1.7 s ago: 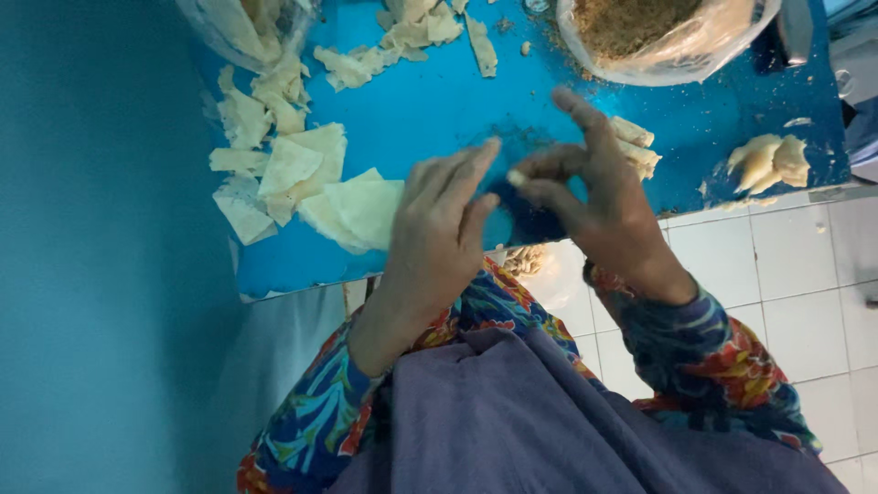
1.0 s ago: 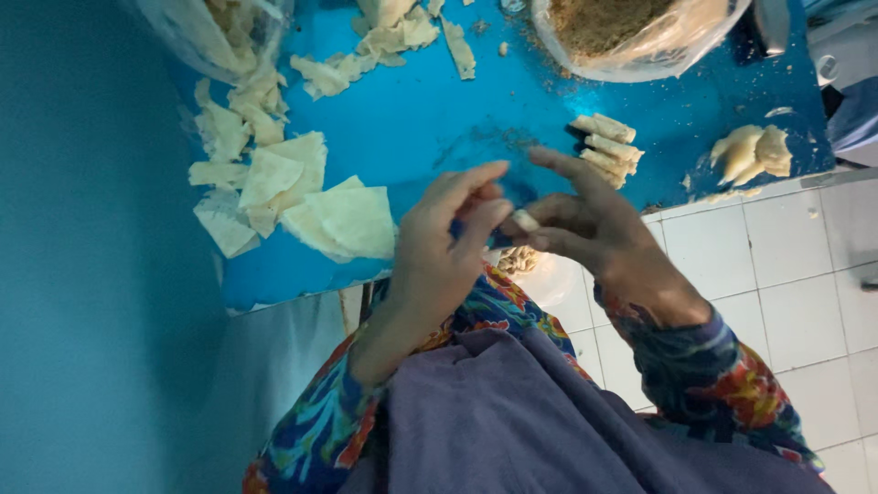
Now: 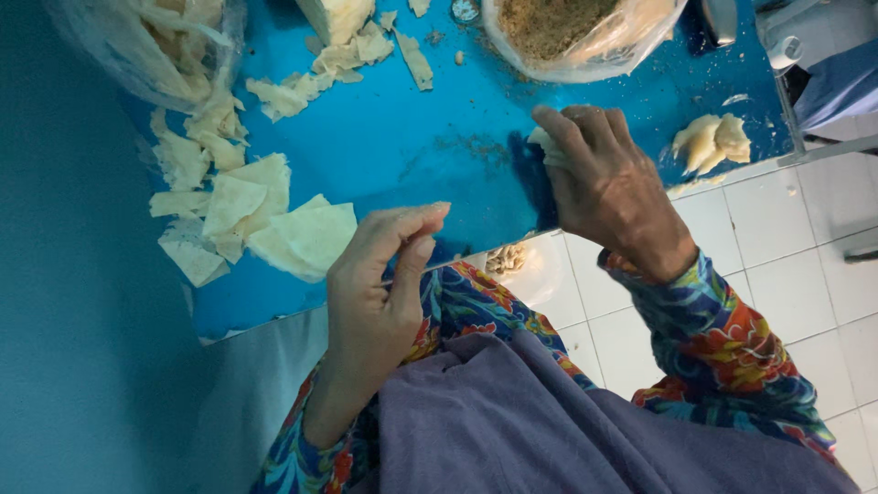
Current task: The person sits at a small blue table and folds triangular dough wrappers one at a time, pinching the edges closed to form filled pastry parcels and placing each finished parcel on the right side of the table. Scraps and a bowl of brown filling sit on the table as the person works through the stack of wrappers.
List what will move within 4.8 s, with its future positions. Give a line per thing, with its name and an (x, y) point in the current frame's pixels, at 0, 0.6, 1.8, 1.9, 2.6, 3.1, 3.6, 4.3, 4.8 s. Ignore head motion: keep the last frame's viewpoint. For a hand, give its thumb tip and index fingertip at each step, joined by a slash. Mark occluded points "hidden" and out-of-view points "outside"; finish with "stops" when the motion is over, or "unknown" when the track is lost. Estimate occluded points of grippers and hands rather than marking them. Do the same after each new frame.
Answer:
thin dough wrapper: hidden hidden hidden hidden hidden (326, 210) (390, 224) (460, 115) (448, 203)
thin dough wrapper: hidden hidden hidden hidden hidden (330, 228) (388, 229) (419, 218) (442, 210)
left hand: (425, 233)/(438, 208) (421, 235)/(437, 213) (259, 341)/(264, 330) (250, 335)/(250, 325) (255, 255)/(241, 238) (303, 240)/(280, 215) (374, 230)/(382, 229) (359, 272)/(353, 254) (413, 211)/(423, 198)
right hand: (554, 166)/(542, 113) (565, 151)/(549, 136) (521, 237)/(522, 224) (531, 235)/(536, 224) (462, 294)/(459, 271) (362, 224)/(354, 197) (411, 247)/(412, 210) (477, 112)/(455, 74) (453, 184)/(443, 124)

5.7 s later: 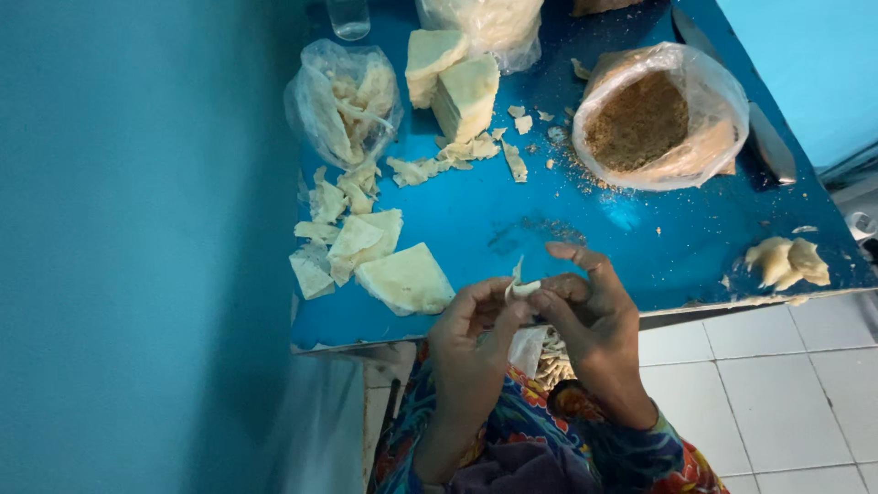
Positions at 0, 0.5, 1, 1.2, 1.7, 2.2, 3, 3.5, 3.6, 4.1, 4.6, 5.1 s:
thin dough wrapper: (525, 288) (637, 239) (581, 285) (567, 274) (539, 267) (546, 286) (546, 286) (548, 287) (546, 288) (544, 281) stops
thin dough wrapper: (514, 281) (426, 270) (415, 271) stops
left hand: (514, 305)/(512, 289) (408, 273)/(398, 256) (520, 316)/(520, 288) (516, 308)/(510, 275) (513, 312)/(531, 276) (514, 333)/(514, 302) (513, 336)/(526, 301) (522, 331)/(521, 304) stops
right hand: (542, 296)/(556, 248) (652, 243)/(682, 216) (610, 310)/(624, 260) (591, 285)/(609, 230) (549, 293)/(561, 238) (726, 309)/(691, 264) (775, 313)/(739, 295) (569, 305)/(536, 262) (565, 305)/(530, 262) (587, 300)/(531, 275) (644, 282)/(591, 253) (674, 146)/(649, 112)

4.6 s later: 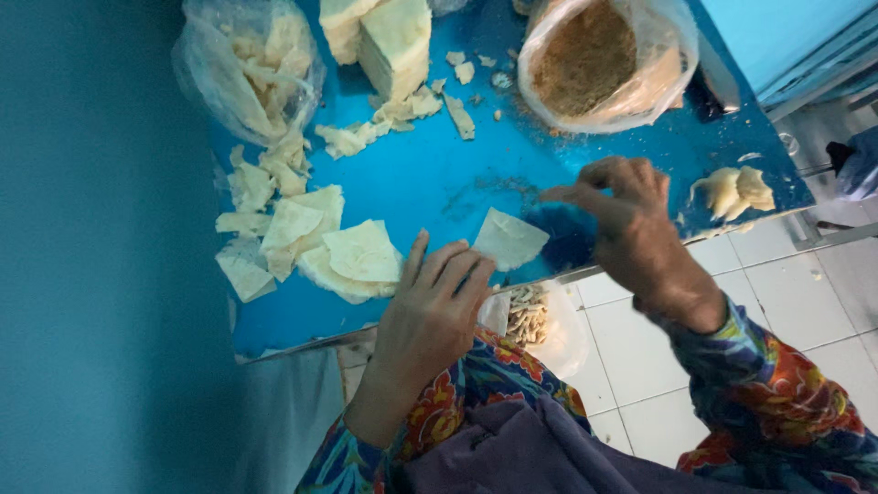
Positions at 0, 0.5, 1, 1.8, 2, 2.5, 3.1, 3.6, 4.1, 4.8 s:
plastic bag of brown filling: (605, 58) (605, 58) (605, 54) (604, 53) (611, 62) (599, 67) (608, 61) (604, 79) stops
left hand: (487, 291)/(488, 260) (484, 293)/(486, 261) (492, 294)/(489, 263) (490, 292)/(488, 262) (491, 293)/(488, 262) (486, 292)/(488, 259) (492, 287)/(490, 258) (486, 286)/(481, 263) (476, 264)/(461, 254) (475, 257)/(463, 255)
right hand: (602, 227)/(548, 205) (621, 79)/(594, 43) (655, 56)/outside (661, 58)/outside (689, 77)/outside (672, 83)/outside (694, 75)/outside (599, 85)/(603, 3) (597, 75)/outside (529, 243)/(495, 181)

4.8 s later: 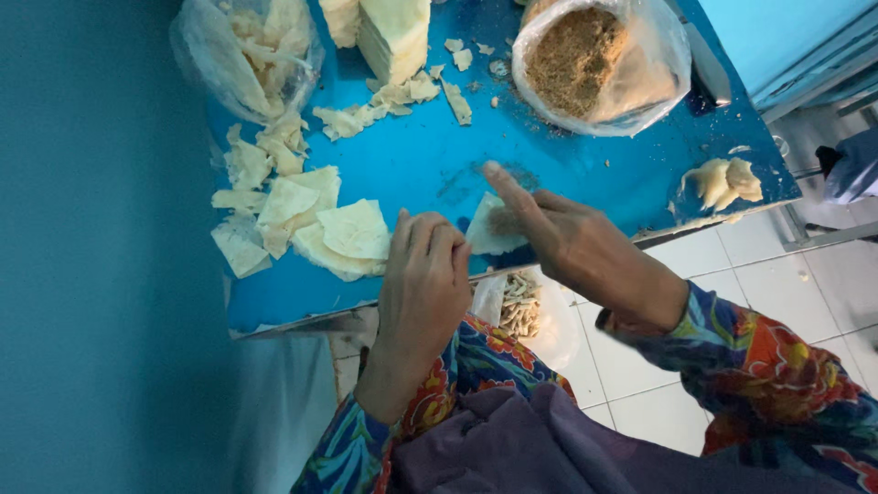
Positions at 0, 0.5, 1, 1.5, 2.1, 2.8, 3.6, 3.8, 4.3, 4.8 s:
thin dough wrapper: (492, 226) (487, 228) (491, 238) (494, 228) (500, 224) (497, 223) (491, 211) (492, 219) (490, 209) (484, 215)
left hand: (470, 244)/(458, 242) (467, 243)/(465, 236) (471, 249)/(471, 234) (470, 249)/(481, 238) (469, 267)/(480, 249) (490, 262)/(492, 241) (482, 227)/(488, 221) (476, 233)/(483, 216) (472, 235)/(481, 236) (464, 211)/(471, 207)
right hand: (523, 231)/(491, 167) (494, 247)/(450, 180) (506, 233)/(456, 178) (509, 229)/(478, 165) (549, 227)/(526, 154) (521, 224)/(504, 167) (499, 225)/(479, 157) (493, 222)/(463, 142) (508, 234)/(491, 180) (501, 216)/(474, 155)

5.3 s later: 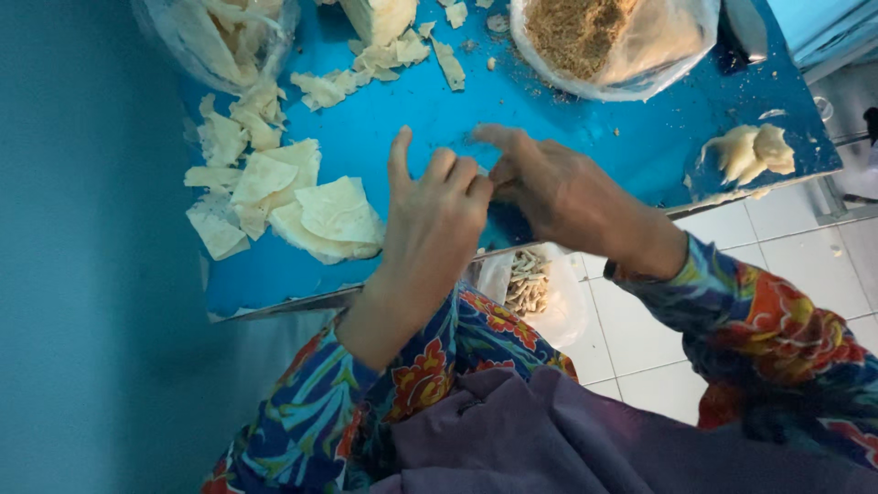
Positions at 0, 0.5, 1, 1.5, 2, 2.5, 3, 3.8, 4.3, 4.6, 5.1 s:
thin dough wrapper: (488, 182) (484, 180) (483, 177) (481, 178) (473, 159) (584, 174) (597, 176) stops
thin dough wrapper: (336, 210) (336, 210) (336, 210) (336, 210) (336, 210) (358, 216) (401, 189) (476, 188) (475, 199) (475, 199) (482, 207)
left hand: (475, 195)/(477, 190) (464, 197)/(469, 184) (458, 196)/(460, 203) (472, 213)/(468, 178) (360, 187)/(336, 156) (357, 187)/(348, 191) (390, 141)/(405, 149) (466, 234)/(453, 200) (467, 245)/(460, 214) (469, 249)/(461, 213) (474, 253)/(465, 216)
right hand: (498, 202)/(479, 129) (497, 205)/(484, 131) (500, 201)/(488, 139) (514, 209)/(493, 152) (491, 163)/(479, 83) (596, 167)/(602, 100) (424, 160)/(433, 44) (713, 186)/(692, 151) (772, 234)/(739, 180) (762, 204)/(716, 188) (489, 223)/(451, 180)

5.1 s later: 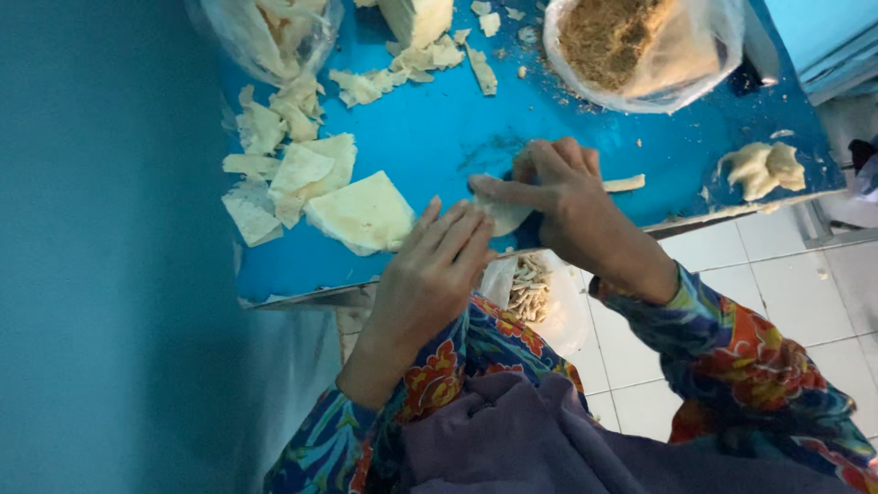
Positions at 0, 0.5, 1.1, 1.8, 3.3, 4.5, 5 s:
triangular dough wrapper piece: (299, 167) (299, 167) (304, 162) (304, 108) (322, 142) hidden (340, 118)
translucent dough wrapper piece: (252, 215) (252, 215) (252, 215) (252, 215) hidden (394, 130) (380, 139)
left hand: (492, 257)/(486, 220) (495, 248)/(489, 221) (296, 158)/(292, 161) (276, 96)/(292, 98) (307, 126)/(308, 116) (364, 132)/(369, 108) (260, 154)/(241, 152)
right hand: (508, 228)/(475, 184) (543, 193)/(509, 167) (597, 177)/(557, 163) (582, 176)/(548, 163) (348, 152)/(326, 39) (408, 85)/(390, 23) (424, 97)/(396, 31)

